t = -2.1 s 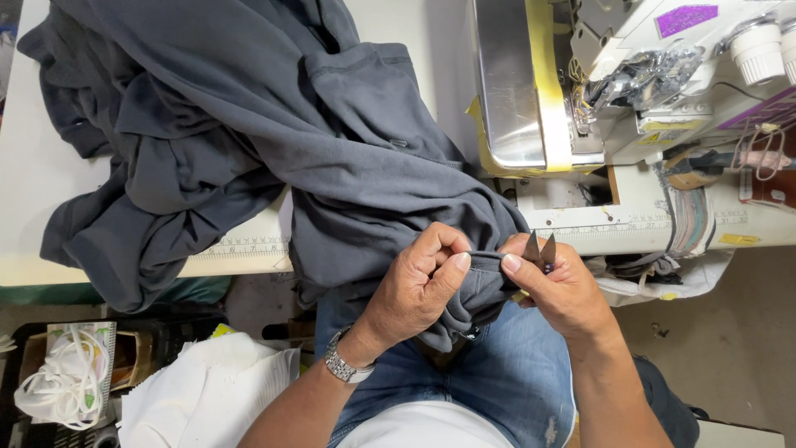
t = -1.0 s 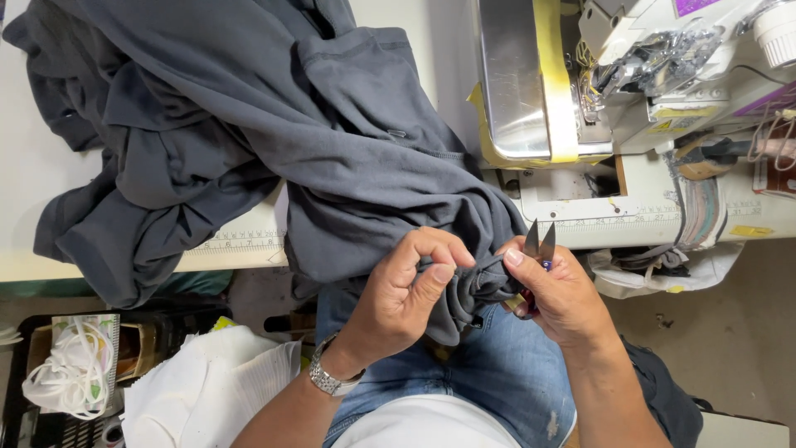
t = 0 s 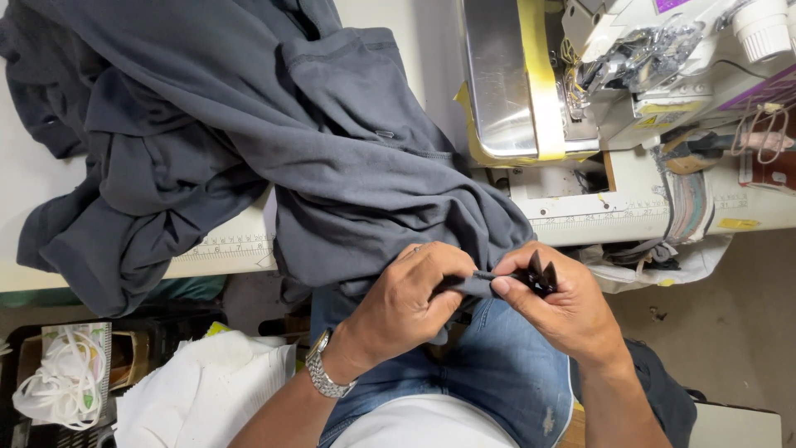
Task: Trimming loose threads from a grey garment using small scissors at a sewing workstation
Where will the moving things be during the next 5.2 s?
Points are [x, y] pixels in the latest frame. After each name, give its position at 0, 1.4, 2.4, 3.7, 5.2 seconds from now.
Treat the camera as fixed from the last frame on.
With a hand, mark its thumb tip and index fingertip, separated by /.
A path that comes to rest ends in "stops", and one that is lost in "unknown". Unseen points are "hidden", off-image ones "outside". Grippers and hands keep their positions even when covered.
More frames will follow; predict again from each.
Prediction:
small thread snips: [541, 276] [521, 284] [507, 271] [500, 260] [497, 267]
left hand: [468, 290]/[473, 270] [495, 254]/[501, 254] [484, 230]/[492, 240] [478, 237]/[478, 250] [471, 239]/[473, 254]
right hand: [497, 283]/[495, 274] [515, 280]/[505, 271] [497, 263]/[494, 269] [491, 256]/[492, 272] [482, 266]/[486, 280]

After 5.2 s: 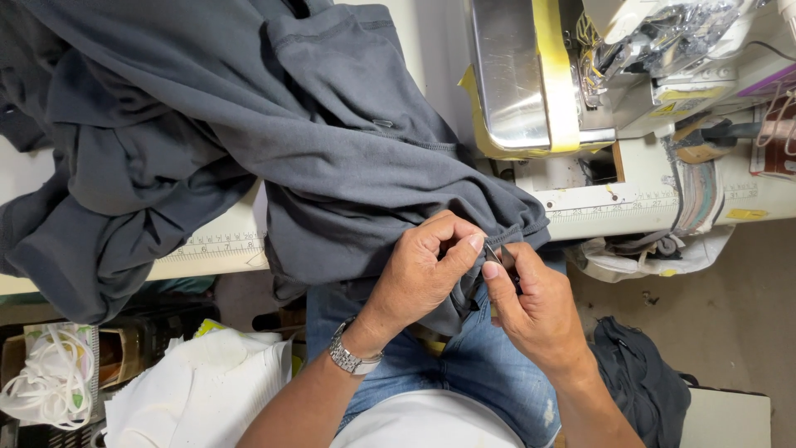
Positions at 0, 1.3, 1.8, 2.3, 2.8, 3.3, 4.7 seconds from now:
small thread snips: [504, 268] [540, 248] [546, 283] [545, 281] [549, 257] [513, 271] [510, 270]
left hand: [478, 240]/[479, 256] [473, 242]/[487, 248] [473, 270]/[468, 283] [472, 271]/[466, 284] [484, 251]/[490, 254] [482, 241]/[491, 250] [480, 244]/[487, 254]
right hand: [489, 267]/[492, 281] [510, 255]/[514, 225] [510, 263]/[521, 267] [509, 266]/[523, 272] [557, 246]/[550, 233] [502, 270]/[492, 265] [495, 268]/[492, 275]

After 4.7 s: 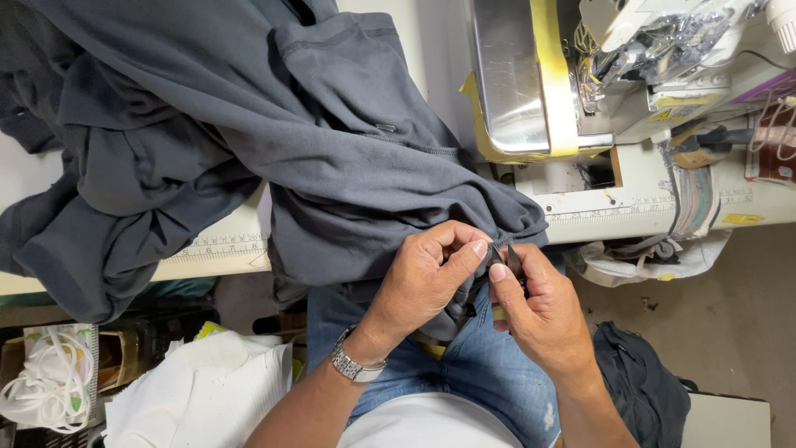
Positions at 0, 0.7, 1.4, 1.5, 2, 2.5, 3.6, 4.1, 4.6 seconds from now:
small thread snips: [511, 270] [509, 271] [508, 270] [508, 269] [518, 269] [506, 270] [507, 263] [481, 388] [517, 257]
left hand: [482, 244]/[489, 255] [480, 241]/[486, 253] [481, 246]/[486, 256] [482, 246]/[488, 257] [472, 252]/[484, 245] [473, 250]/[488, 245] [476, 248]/[489, 249] [456, 239]/[471, 230] [474, 254]/[482, 247]
right hand: [496, 269]/[493, 275] [498, 271]/[490, 274] [495, 270]/[486, 270] [494, 269]/[488, 274] [503, 269]/[496, 274] [492, 269]/[490, 282] [490, 266]/[496, 286] [467, 369]/[470, 367] [492, 251]/[487, 238]

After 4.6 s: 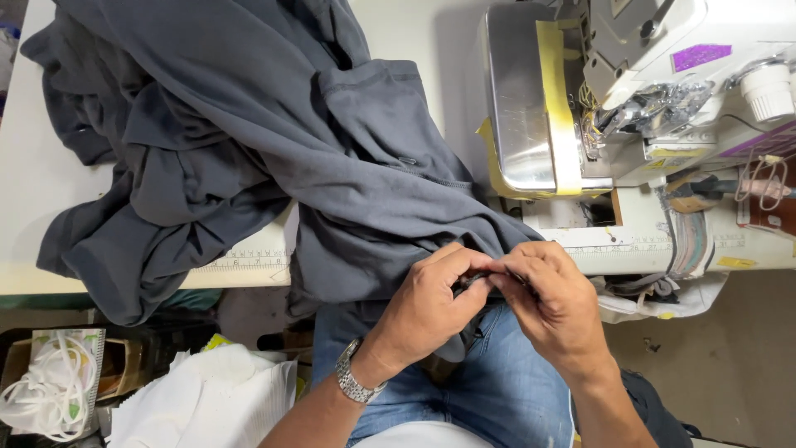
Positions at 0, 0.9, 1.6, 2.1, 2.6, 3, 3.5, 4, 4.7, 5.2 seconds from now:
small thread snips: [525, 284] [527, 301] [544, 318] [520, 336] [507, 321] [506, 319] [505, 315] [503, 304] [547, 303] [539, 304]
left hand: [486, 279]/[493, 273] [489, 288]/[496, 277] [488, 296]/[497, 294] [481, 280]/[483, 285] [484, 276]/[489, 299] [484, 275]/[488, 293] [481, 280]/[477, 297] [476, 280]/[482, 286] [475, 286]/[482, 283] [485, 301]/[479, 284]
right hand: [502, 277]/[498, 265] [503, 280]/[500, 282] [523, 304]/[515, 306] [519, 304]/[512, 293] [493, 309]/[490, 314] [489, 308]/[488, 313] [487, 297]/[491, 315] [491, 299]/[493, 308] [514, 299]/[514, 288] [505, 300]/[511, 266]

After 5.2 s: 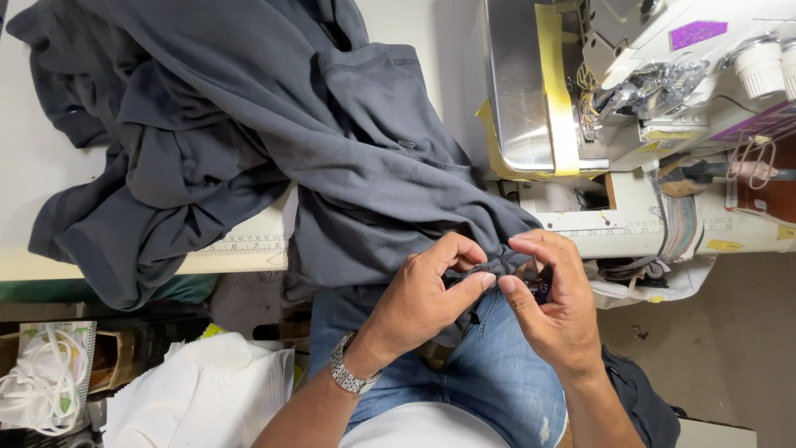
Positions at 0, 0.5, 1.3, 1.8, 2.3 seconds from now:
small thread snips: [540, 281] [534, 283] [529, 284] [544, 282] [510, 292]
left hand: [487, 278]/[481, 263] [483, 269]/[487, 272] [433, 280]/[435, 268] [447, 291]/[443, 256] [440, 302]/[442, 273]
right hand: [507, 278]/[512, 245] [537, 262]/[534, 260] [495, 278]/[496, 266] [509, 274]/[511, 266] [485, 287]/[483, 266]

